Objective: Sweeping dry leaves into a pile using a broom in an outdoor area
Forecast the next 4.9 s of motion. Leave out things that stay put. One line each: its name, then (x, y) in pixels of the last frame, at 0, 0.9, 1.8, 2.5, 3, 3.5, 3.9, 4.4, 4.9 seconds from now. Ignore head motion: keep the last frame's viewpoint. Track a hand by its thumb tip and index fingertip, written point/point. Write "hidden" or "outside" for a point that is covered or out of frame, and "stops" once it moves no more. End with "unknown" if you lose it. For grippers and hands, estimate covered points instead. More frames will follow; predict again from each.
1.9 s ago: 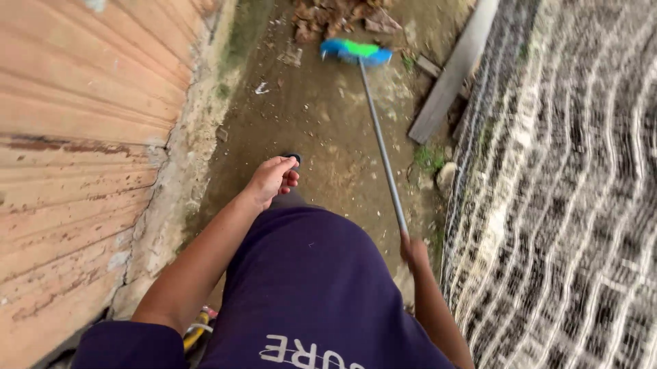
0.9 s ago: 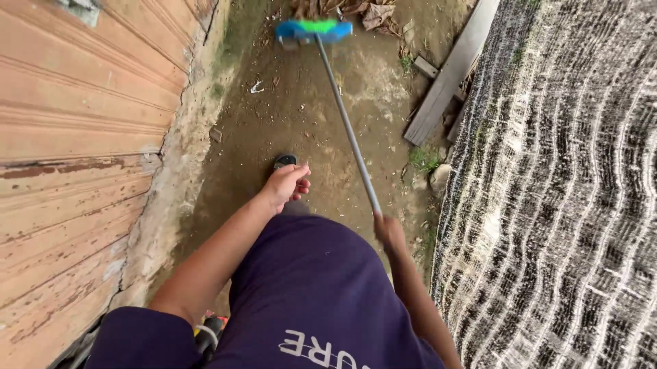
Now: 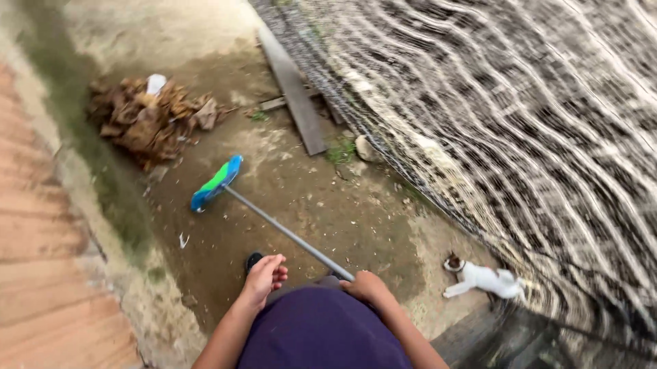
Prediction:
blue and green broom with gray handle: (277, 225) (292, 232) (196, 179) (187, 202) (196, 140) (242, 126) (191, 103) (153, 97) (150, 105)
pile of dry brown leaves: (152, 118) (152, 118) (145, 160) (138, 115) (138, 115) (138, 115) (89, 67) (68, 66) (16, 60)
left hand: (280, 257)/(285, 262) (300, 287)/(303, 289) (195, 291)/(203, 291) (164, 267)/(173, 268) (130, 233)/(139, 237) (127, 188)/(133, 192) (131, 172)/(139, 178) (114, 139)/(121, 147) (106, 142)/(111, 150)
right hand: (343, 281)/(355, 286) (360, 300)/(367, 294) (263, 220)/(278, 239) (263, 240)/(283, 257) (289, 165)/(311, 176) (309, 159)/(327, 176) (273, 146)/(286, 161) (197, 155)/(207, 175) (180, 159)/(183, 179)

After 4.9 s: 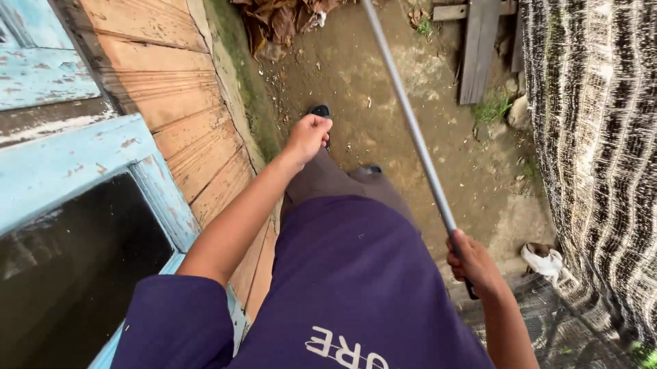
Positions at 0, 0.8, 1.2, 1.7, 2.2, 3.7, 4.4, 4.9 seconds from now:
blue and green broom with gray handle: (404, 103) (414, 149) (415, 168) (437, 192) (405, 193) (429, 225) (435, 246) (422, 216)
pile of dry brown leaves: (282, 15) (338, 62) (358, 101) (368, 124) (363, 131) outside stops
left hand: (331, 123)/(329, 127) (370, 191)/(365, 191) (372, 209)/(366, 207) (375, 220)/(369, 218) (372, 217)/(366, 215) (383, 223)/(375, 217) (410, 243)/(414, 236) (401, 222)/(402, 211)
right hand: (452, 226)/(448, 247) (444, 255)/(437, 271) (433, 237)/(424, 251) (445, 273)/(439, 289) (434, 270)/(428, 285) (455, 288)/(457, 294) (471, 334)/(464, 333) (441, 306)/(454, 304)

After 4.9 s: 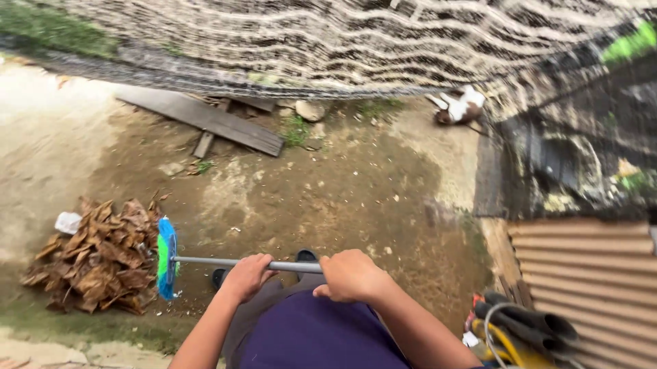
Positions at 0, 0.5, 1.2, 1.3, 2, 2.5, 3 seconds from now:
blue and green broom with gray handle: (244, 263) (213, 275) (191, 273) (198, 273) (244, 284) stops
left hand: (278, 273)/(270, 267) (258, 277)/(252, 272) (231, 267)/(237, 262) (239, 266)/(246, 259) (281, 275)/(284, 272) (285, 286)/(289, 274) (294, 276)/(297, 275)
right hand: (314, 295)/(332, 275) (267, 285)/(291, 273) (247, 279)/(261, 259) (264, 274)/(268, 253) (348, 283)/(340, 267) (364, 281)/(369, 276) (363, 281)/(380, 277)

